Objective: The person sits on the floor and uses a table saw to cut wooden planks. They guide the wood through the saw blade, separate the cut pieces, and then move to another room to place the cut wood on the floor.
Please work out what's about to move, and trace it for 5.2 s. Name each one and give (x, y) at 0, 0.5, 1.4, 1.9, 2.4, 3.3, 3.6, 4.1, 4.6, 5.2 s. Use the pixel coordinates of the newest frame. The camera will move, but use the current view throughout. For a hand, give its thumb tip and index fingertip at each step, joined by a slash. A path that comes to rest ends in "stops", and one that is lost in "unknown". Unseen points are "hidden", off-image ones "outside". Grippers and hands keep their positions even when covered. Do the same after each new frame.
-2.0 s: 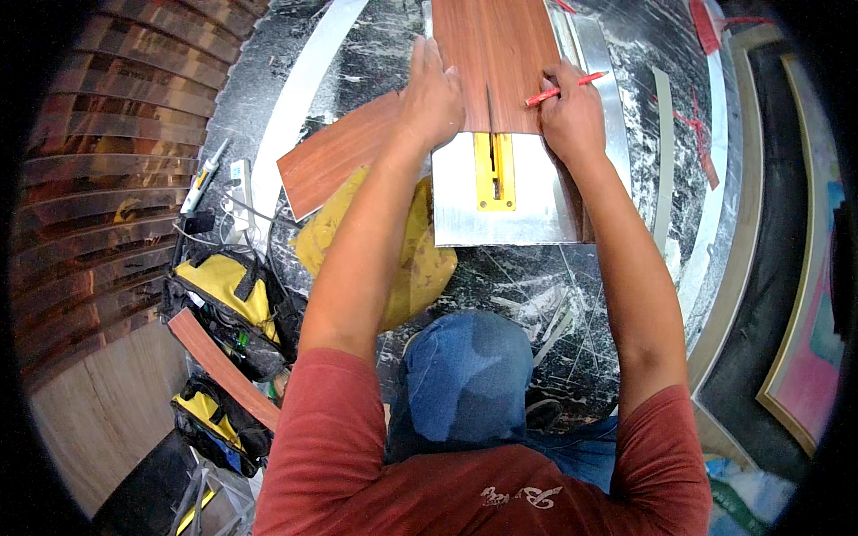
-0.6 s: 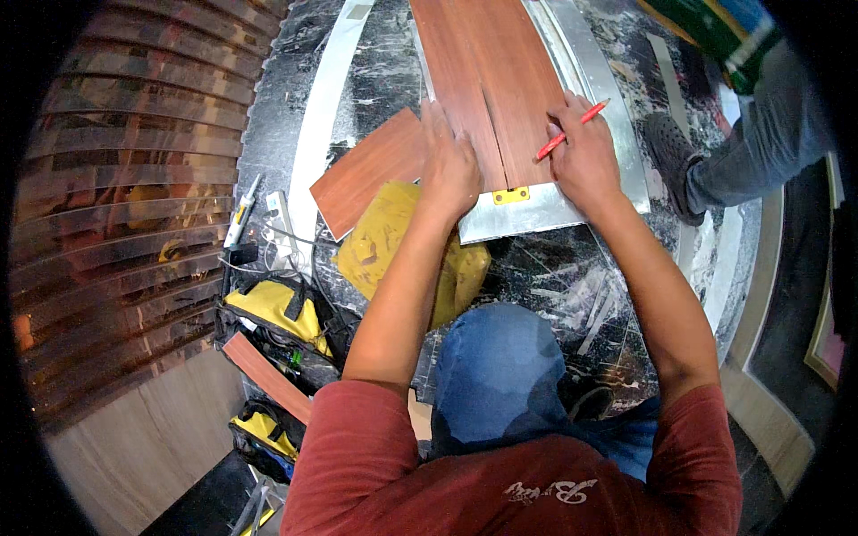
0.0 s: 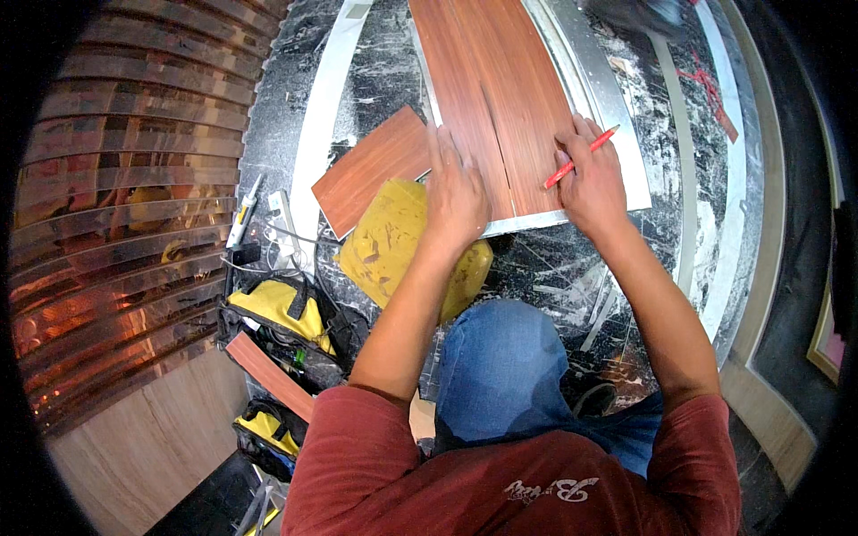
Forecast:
narrow wood-grain plank strip: (464, 107) (469, 118) (465, 118) (472, 132) (476, 151) (478, 160) (486, 174) (493, 197) (497, 206) (499, 226)
wide wood-grain plank piece: (523, 96) (528, 111) (532, 99) (537, 117) (537, 139) (540, 147) (544, 158) (546, 180) (550, 190) (552, 213)
red pencil: (581, 157) (586, 185) hidden hidden hidden hidden hidden hidden (604, 275) (605, 308)
left hand: (470, 160)/(441, 129) (474, 187)/(446, 152) (480, 195)/(450, 161) (476, 175)/(443, 140) (475, 174)/(442, 140) (475, 174)/(442, 142) (476, 175)/(442, 141) (475, 177)/(442, 142) (478, 184)/(443, 149) (478, 187)/(444, 155)
right hand: (567, 158)/(566, 136) (570, 180)/(572, 164) (565, 224)/(562, 229) (568, 244)/(566, 250) (571, 266)/(573, 274) (575, 246)/(569, 239) (578, 265)/(573, 257) (580, 288)/(577, 280) (577, 268)/(575, 258) (582, 301)/(579, 293)

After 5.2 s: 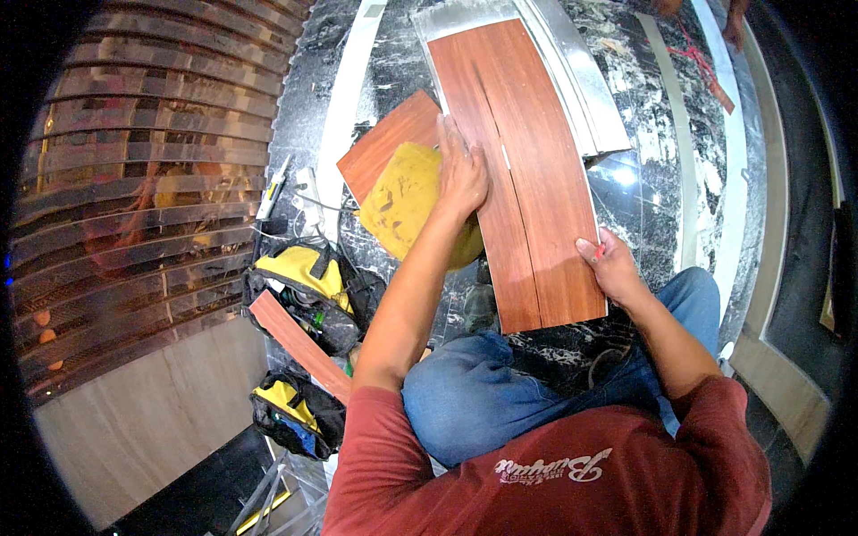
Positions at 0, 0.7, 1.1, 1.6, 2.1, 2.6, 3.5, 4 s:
narrow wood-grain plank strip: (496, 174) (498, 188) (500, 195) (500, 200) (501, 200) (503, 233) (317, 266) (310, 363)
wide wood-grain plank piece: (546, 167) (551, 184) (552, 189) (552, 194) (554, 196) (605, 206) (658, 142) (658, 142)
red pencil: (601, 251) (603, 275) (604, 283) (605, 290) (605, 292) (643, 260) (704, 170) hidden
left hand: (475, 142)/(446, 118) (478, 154)/(448, 129) (480, 162)/(452, 136) (482, 170)/(452, 141) (485, 170)/(455, 144) (485, 172)/(451, 142) (283, 254)/(292, 242) (377, 359)/(363, 351)
right hand: (577, 243)/(576, 238) (581, 267)/(581, 260) (582, 274)/(581, 268) (583, 279)/(581, 273) (584, 280)/(582, 274) (626, 241)/(624, 246) (688, 160)/(700, 157) outside

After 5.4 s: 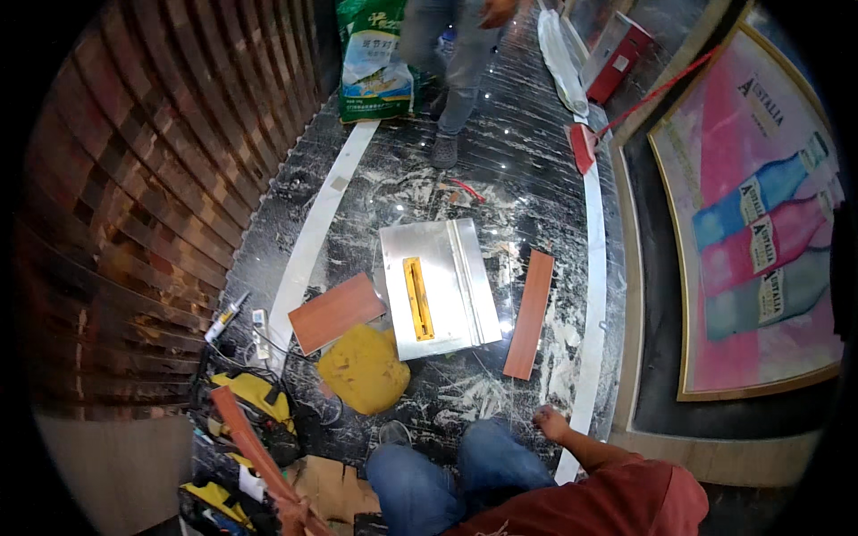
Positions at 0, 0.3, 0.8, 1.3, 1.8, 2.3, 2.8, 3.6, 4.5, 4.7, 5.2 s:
narrow wood-grain plank strip: (261, 462) (300, 436) hidden hidden hidden hidden hidden (704, 526) (764, 432) (769, 421) (773, 432)
left hand: (304, 497)/(271, 493) (346, 507)/(293, 471) unknown
right hand: (538, 418)/(538, 422) (559, 487)/(555, 488) (696, 534)/outside unknown

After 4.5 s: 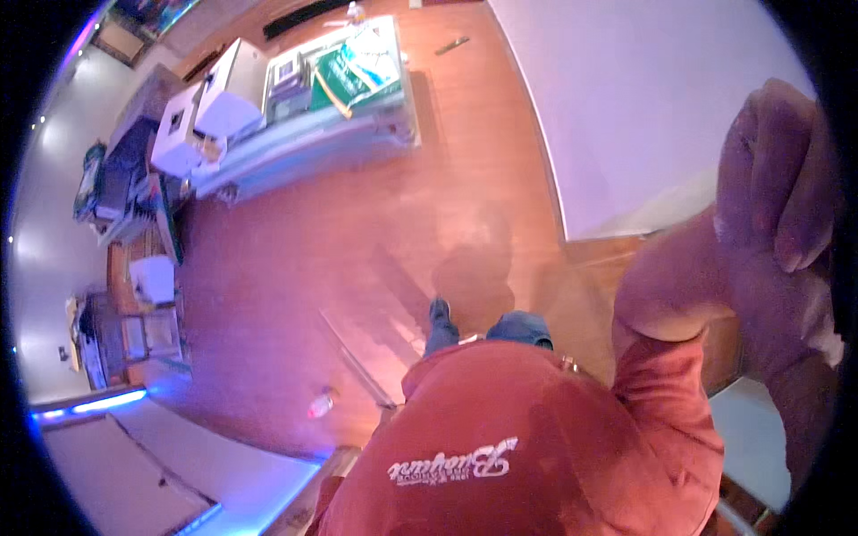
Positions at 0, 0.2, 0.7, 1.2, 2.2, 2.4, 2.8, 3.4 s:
narrow wood-grain plank strip: (359, 364) (343, 315) (370, 179) (395, 59) outside outside outside outside
left hand: (407, 412)/(379, 401) (385, 359)/(361, 348) (397, 197)/(372, 202) (413, 70)/(397, 77) outside outside outside outside
right hand: (771, 406)/(804, 293) (738, 67)/outside outside unknown

